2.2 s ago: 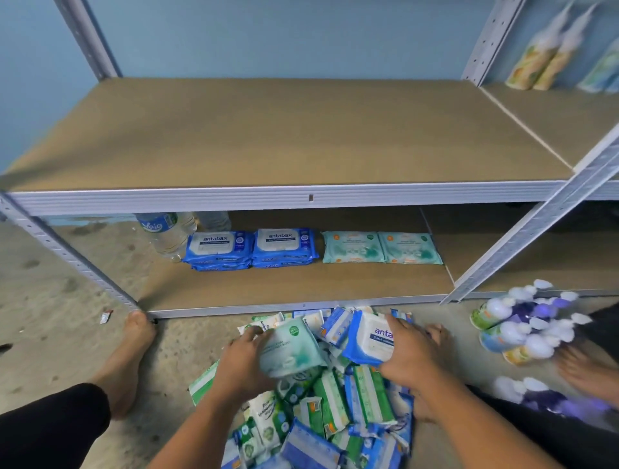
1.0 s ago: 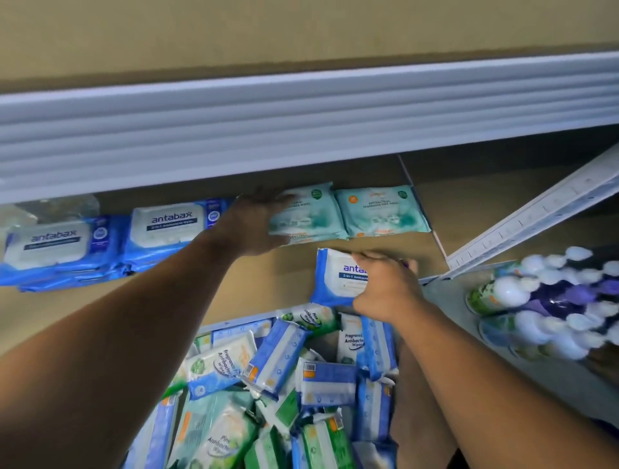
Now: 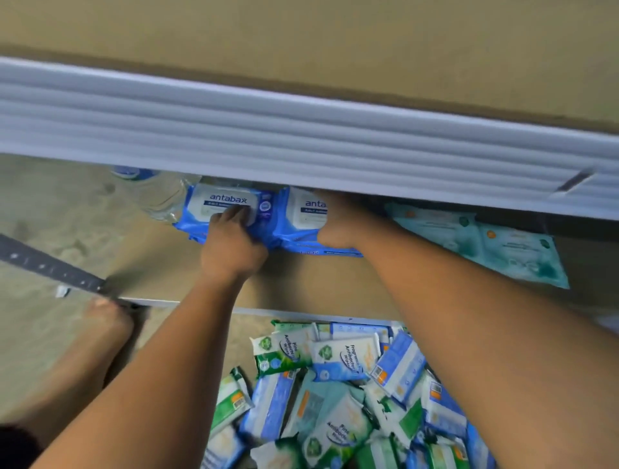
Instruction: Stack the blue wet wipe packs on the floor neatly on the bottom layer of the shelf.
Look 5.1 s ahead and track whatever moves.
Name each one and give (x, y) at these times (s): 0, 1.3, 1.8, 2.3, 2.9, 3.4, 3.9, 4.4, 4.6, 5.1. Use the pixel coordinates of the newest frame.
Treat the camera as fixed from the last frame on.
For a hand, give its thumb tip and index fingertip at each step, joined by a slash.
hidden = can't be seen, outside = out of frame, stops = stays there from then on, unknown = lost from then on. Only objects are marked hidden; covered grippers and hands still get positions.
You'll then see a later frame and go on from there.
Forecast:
large blue Antabax wipe pack: (314, 213) (331, 214) stops
small blue-white wipe pack: hidden outside outside outside outside outside outside (205, 354) (210, 307) (209, 267)
small blue-white wipe pack: outside outside outside outside outside outside outside (328, 369) (303, 320) (273, 270)
left hand: (254, 243)/(251, 223) outside outside outside outside outside outside/(185, 465) (182, 359)/(159, 314) (193, 307)/(174, 279) (193, 261)/(181, 244)
right hand: (330, 234)/(321, 208) outside outside outside outside outside outside (354, 381)/(373, 377) (319, 320)/(333, 322) (275, 278)/(294, 272)

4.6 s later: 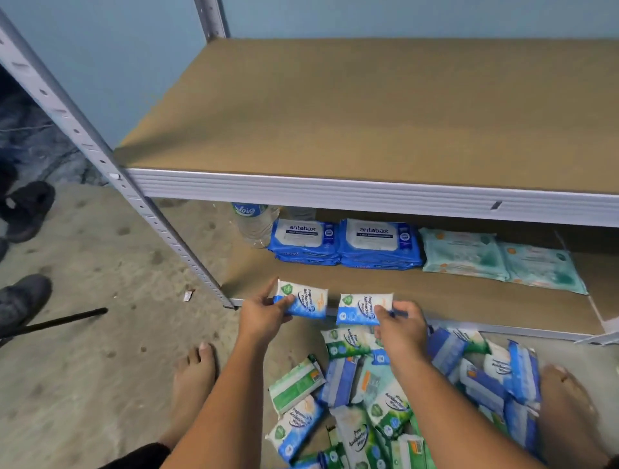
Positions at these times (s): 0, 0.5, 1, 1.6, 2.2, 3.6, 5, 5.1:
small blue-white wipe pack: (301, 299) (291, 277) stops
small blue-white wipe pack: (365, 308) (335, 279) (335, 277) (336, 277) (340, 281) stops
small blue-white wipe pack: outside outside outside outside outside outside (344, 433) (348, 422)
small blue-white wipe pack: hidden hidden hidden hidden hidden outside outside (462, 456)
left hand: (292, 297)/(275, 281) (281, 273)/(271, 262) (277, 266)/(266, 256) (285, 269)/(276, 266) (295, 408)/(296, 393) outside (338, 439)/(324, 431) (339, 421)/(332, 417)
right hand: (377, 306)/(386, 306) (338, 285)/(351, 281) (339, 284)/(352, 285) (340, 283)/(354, 279) (436, 417)/(424, 394) outside (475, 459)/(492, 429) (476, 449)/(490, 419)

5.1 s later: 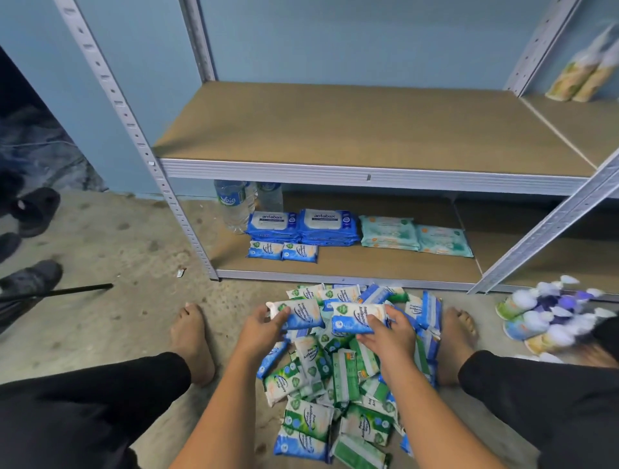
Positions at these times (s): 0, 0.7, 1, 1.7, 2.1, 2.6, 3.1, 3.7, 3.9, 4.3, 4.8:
small blue-white wipe pack: (295, 313) (299, 246) stops
small blue-white wipe pack: (358, 318) (347, 254) (336, 250) stops
small blue-white wipe pack: (300, 323) (300, 323) (300, 323) (300, 323) (300, 323) (300, 323) (300, 323) (303, 316) (307, 311) (308, 305) (311, 317)
small blue-white wipe pack: (339, 295) (339, 295) (339, 295) (339, 295) (339, 295) (339, 295) (339, 295) (336, 294) (338, 288) (361, 294) (367, 314)
left hand: (289, 309)/(285, 312) (296, 240)/(282, 230) (296, 242)/(284, 233) (297, 243)/(284, 230) (296, 243)/(285, 232) (292, 243)/(282, 236) (296, 309)/(290, 313) (311, 324)/(288, 316) (322, 316)/(291, 315) (317, 307)/(307, 317) (309, 327)/(318, 329)
right hand: (369, 319)/(381, 308) (353, 255)/(362, 253) (340, 253)/(349, 249) (337, 256)/(344, 247) (337, 257)/(344, 247) (340, 258)/(346, 249) (348, 297)/(351, 277) (348, 308)/(347, 285) (344, 304)/(349, 283) (359, 312)/(371, 292) (374, 313)/(390, 295)

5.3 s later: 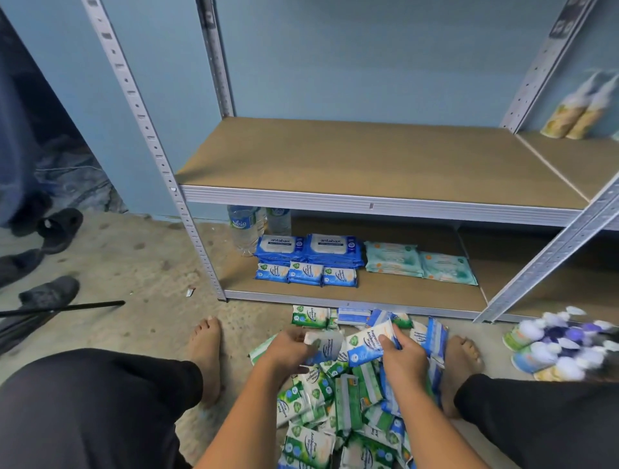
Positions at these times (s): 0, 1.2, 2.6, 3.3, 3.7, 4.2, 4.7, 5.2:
small blue-white wipe pack: (322, 346) (291, 299) (274, 269) stops
small blue-white wipe pack: (371, 343) (349, 314) (339, 273) stops
small blue-white wipe pack: (387, 372) (387, 372) (387, 372) (387, 372) (387, 372) (387, 372) (390, 374) (390, 353)
left hand: (314, 351)/(314, 341) (271, 298)/(266, 285) (259, 265)/(255, 263) (261, 323)/(258, 319) (276, 407)/(274, 397) (269, 389)/(266, 378) (276, 384)/(261, 372) (289, 379)/(270, 371)
right hand: (384, 337)/(395, 325) (363, 313)/(375, 307) (343, 275)/(348, 269) (357, 310)/(368, 306) (379, 385)/(380, 374) (398, 389)/(409, 384) (401, 384)/(408, 390) (400, 367)/(403, 366)

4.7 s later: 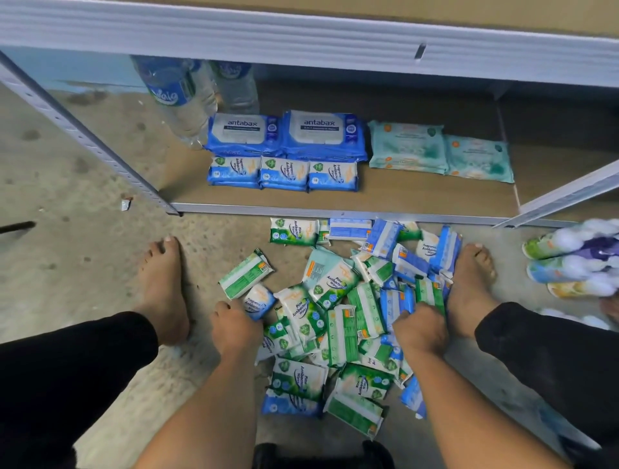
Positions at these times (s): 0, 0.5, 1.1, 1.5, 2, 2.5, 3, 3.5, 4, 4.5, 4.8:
small blue-white wipe pack: (257, 302) (259, 304) (229, 289) (209, 274) (244, 278) (216, 248) (214, 238) stops
small blue-white wipe pack: (397, 308) (406, 297) (341, 312) (300, 291) (285, 247) (254, 241) (241, 236) stops
small blue-white wipe pack: (382, 238) (382, 238) (382, 238) (382, 238) (382, 238) (382, 238) (382, 238) (382, 238) (379, 232) (384, 229) (389, 223)
left hand: (256, 318)/(238, 305) (271, 324)/(246, 315) (238, 295)/(229, 286) (203, 279)/(185, 241) (241, 288)/(245, 258) (215, 252)/(210, 225) (213, 240)/(207, 216) (211, 233)/(204, 227) (314, 225)/(319, 210) (355, 241)/(349, 216) (360, 243)/(350, 220)
right hand: (407, 314)/(414, 319) (414, 308)/(417, 305) (338, 325)/(370, 268) (301, 303)/(317, 265) (286, 255)/(303, 227) (257, 251)/(266, 222) (246, 243)/(258, 215) (250, 242)/(257, 217) (376, 240)/(379, 227) (373, 235)/(398, 228) (384, 230)/(391, 240)

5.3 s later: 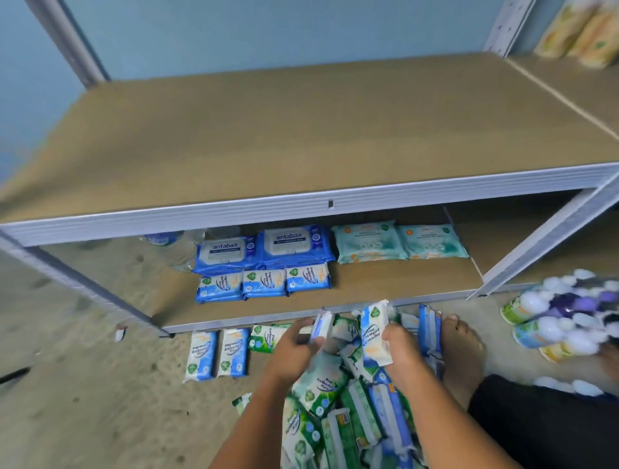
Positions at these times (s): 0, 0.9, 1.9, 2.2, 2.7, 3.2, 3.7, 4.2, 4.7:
small blue-white wipe pack: (321, 329) (245, 426) (204, 390) (190, 352) (200, 352) stops
small blue-white wipe pack: (376, 332) (348, 419) (277, 396) (249, 356) (231, 347) stops
left hand: (320, 338)/(317, 324) (246, 432)/(248, 417) (206, 395)/(191, 365) (190, 358)/(183, 330) (197, 358)/(191, 332) (197, 359)/(188, 335) (209, 390)/(199, 380) (258, 468)/(255, 440) outside/(253, 449)
right hand: (383, 335)/(378, 333) (347, 421)/(364, 380) (271, 400)/(285, 363) (246, 357)/(259, 330) (233, 346)/(244, 324) (231, 349)/(238, 327) (293, 356)/(296, 346) (349, 418)/(350, 424) (318, 453)/(351, 437)

